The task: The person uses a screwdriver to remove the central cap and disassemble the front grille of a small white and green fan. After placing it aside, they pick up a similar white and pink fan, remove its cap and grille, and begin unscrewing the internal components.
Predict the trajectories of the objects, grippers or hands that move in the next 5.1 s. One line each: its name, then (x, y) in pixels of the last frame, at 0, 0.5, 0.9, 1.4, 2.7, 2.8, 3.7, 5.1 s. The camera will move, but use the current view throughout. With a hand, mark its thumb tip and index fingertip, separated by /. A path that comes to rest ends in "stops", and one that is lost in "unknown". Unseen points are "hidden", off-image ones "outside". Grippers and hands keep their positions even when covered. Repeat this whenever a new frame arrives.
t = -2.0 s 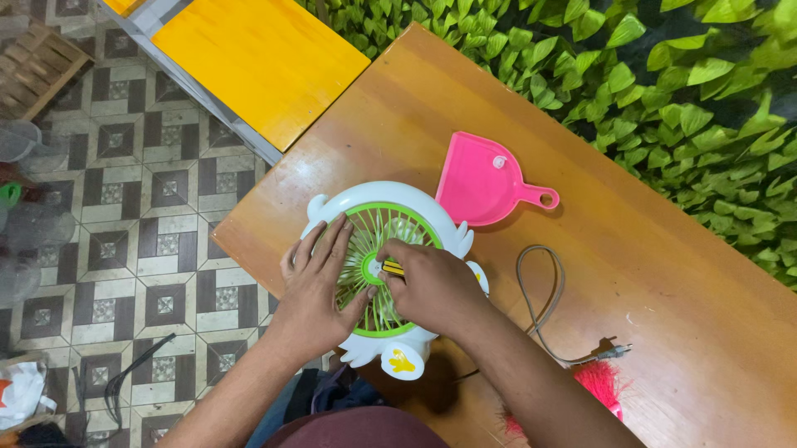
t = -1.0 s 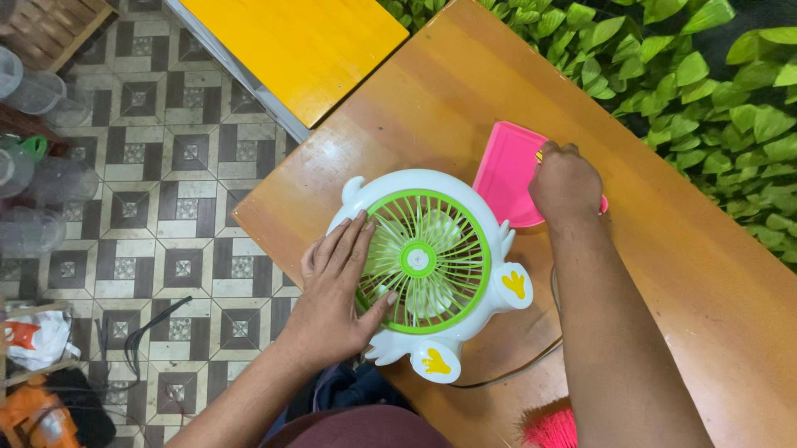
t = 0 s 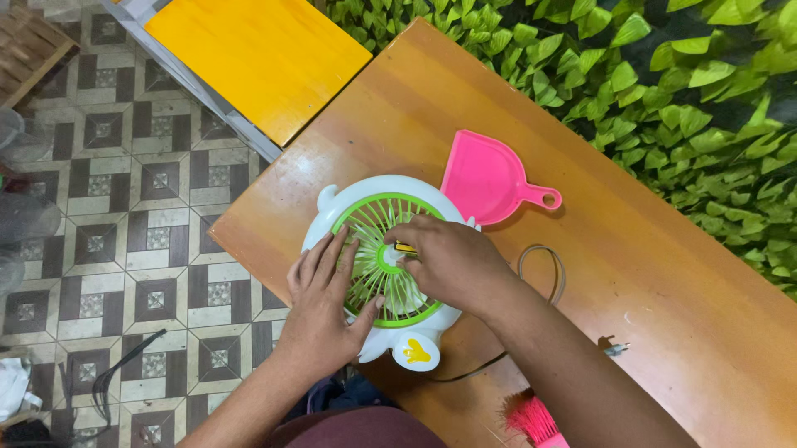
yellow and black screwdriver: (407, 248) (440, 249) (430, 245) (404, 252) (406, 252) (405, 254) (409, 255) (421, 232)
left hand: (380, 303)/(355, 240) (385, 281)/(384, 258) (374, 274)/(371, 256) (369, 278)/(366, 258) (386, 277)/(380, 247) (386, 277)/(380, 247) (391, 271)/(384, 247) (391, 268)/(383, 251)
right hand: (399, 263)/(391, 239) (411, 272)/(399, 249) (411, 262)/(404, 241) (412, 264)/(396, 245) (410, 273)/(403, 240) (411, 275)/(402, 242) (416, 270)/(399, 244) (399, 238)/(419, 230)

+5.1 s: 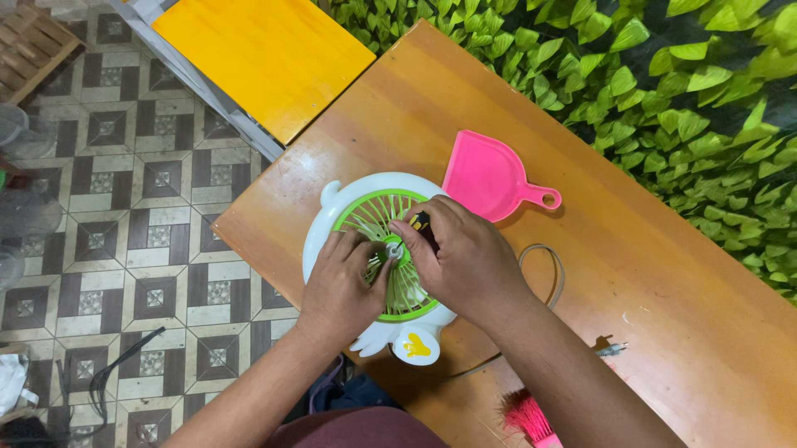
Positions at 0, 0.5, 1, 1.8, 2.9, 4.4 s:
right hand: (395, 230)/(415, 223) (383, 243)/(416, 222) (382, 239)/(405, 229) (397, 245)/(400, 229) (385, 235)/(393, 217) (397, 240)/(422, 251)

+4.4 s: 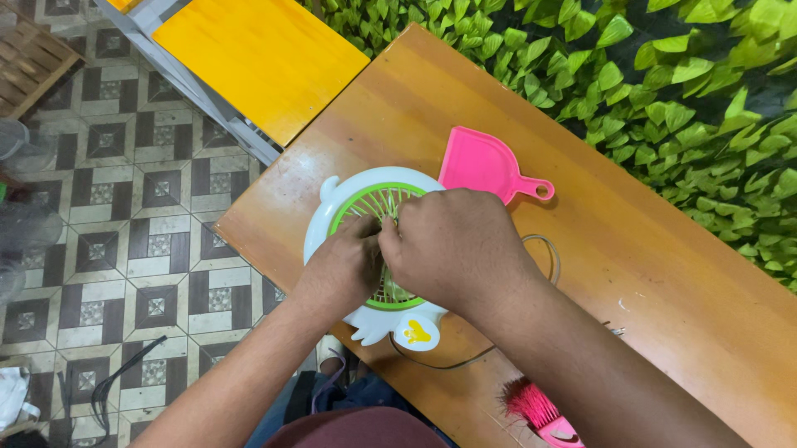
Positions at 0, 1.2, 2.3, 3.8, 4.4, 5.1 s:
yellow and black screwdriver: hidden hidden hidden (483, 206) (466, 235) (528, 278)
left hand: (376, 261)/(386, 246) (386, 269)/(393, 253) (383, 269)/(391, 245) (389, 250)/(398, 225) (385, 243)/(400, 230) (388, 250)/(408, 224)
right hand: (398, 228)/(423, 239) (396, 247)/(398, 220) (398, 238)/(403, 220) (498, 182)/(494, 191) (443, 228)/(436, 226) (505, 262)/(495, 257)

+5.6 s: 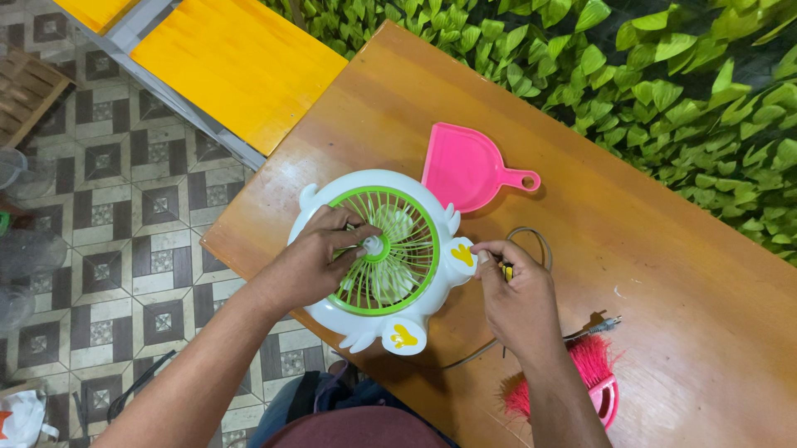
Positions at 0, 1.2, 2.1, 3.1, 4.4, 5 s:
yellow and black screwdriver: (507, 273) hidden hidden (386, 217) (363, 235) hidden
left hand: (355, 261)/(378, 234) (352, 268)/(375, 243) (366, 260)/(368, 238) (369, 264)/(364, 248) (365, 269)/(360, 250) (366, 277)/(358, 252)
right hand: (481, 255)/(472, 252) (385, 248)/(392, 242) (384, 248)/(389, 244) (372, 216)/(381, 204) (362, 244)/(363, 217) (350, 241)/(370, 214)

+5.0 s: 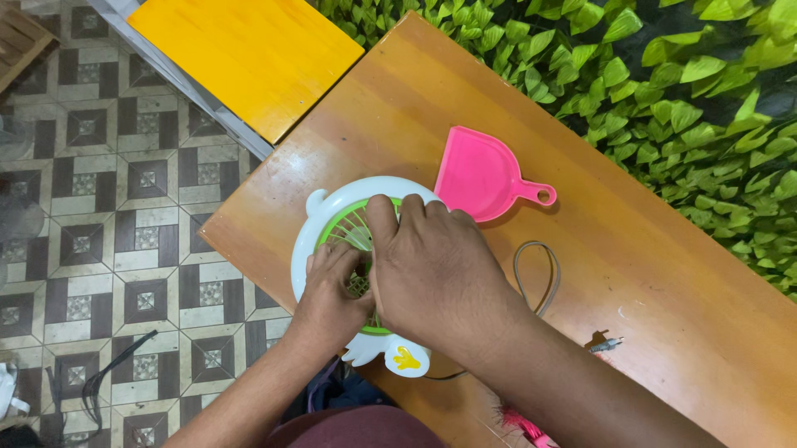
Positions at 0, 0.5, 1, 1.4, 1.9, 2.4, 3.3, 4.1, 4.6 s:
white and green fan: (380, 264) (379, 265) (381, 265) (380, 266) (380, 266) (383, 268) (388, 264) (360, 264) (366, 254)
yellow and black screwdriver: hidden hidden hidden hidden hidden hidden (610, 305) (594, 305) (594, 305)
grey power cord with plug: (544, 302) (544, 302) (544, 302) (544, 302) (544, 302) (544, 302) (544, 302) (544, 302) (545, 362)
left hand: (378, 289)/(371, 263) (373, 288)/(372, 267) (377, 296)/(372, 260) (379, 293)/(376, 258) (374, 295)/(373, 258) (379, 284)/(372, 263) (353, 275)/(316, 221) (306, 281)/(307, 278) (288, 246)/(296, 243)
right hand: (374, 262)/(396, 234) (391, 294)/(391, 265) (382, 279)/(391, 253) (375, 281)/(385, 252) (372, 276)/(380, 245) (379, 255)/(402, 237) (596, 308)/(615, 314) (449, 386)/(460, 355) (441, 405)/(445, 393)

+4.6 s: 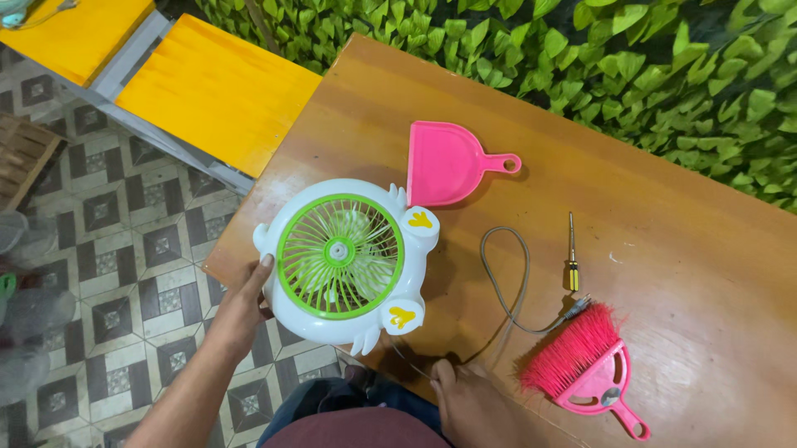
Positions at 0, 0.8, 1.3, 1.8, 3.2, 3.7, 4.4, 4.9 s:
white and green fan: (342, 259) (311, 284) (243, 297) (68, 214) (200, 328) (167, 352) (83, 351) outside
grey power cord with plug: (512, 317) (409, 311) (255, 342) (129, 227) (237, 347) (212, 358) (153, 340) (40, 392)
left hand: (265, 262)/(276, 261) (247, 282)/(265, 275) (137, 294)/(178, 285) outside/(14, 230) (128, 324)/(161, 315) (90, 368)/(122, 352) outside/(32, 363) outside
right hand: (437, 390)/(440, 378) (352, 382)/(356, 371) (260, 238)/(280, 230) (291, 308)/(302, 312) (276, 267)/(273, 247) (219, 297)/(245, 253) (126, 281)/(156, 246) outside/(29, 290)

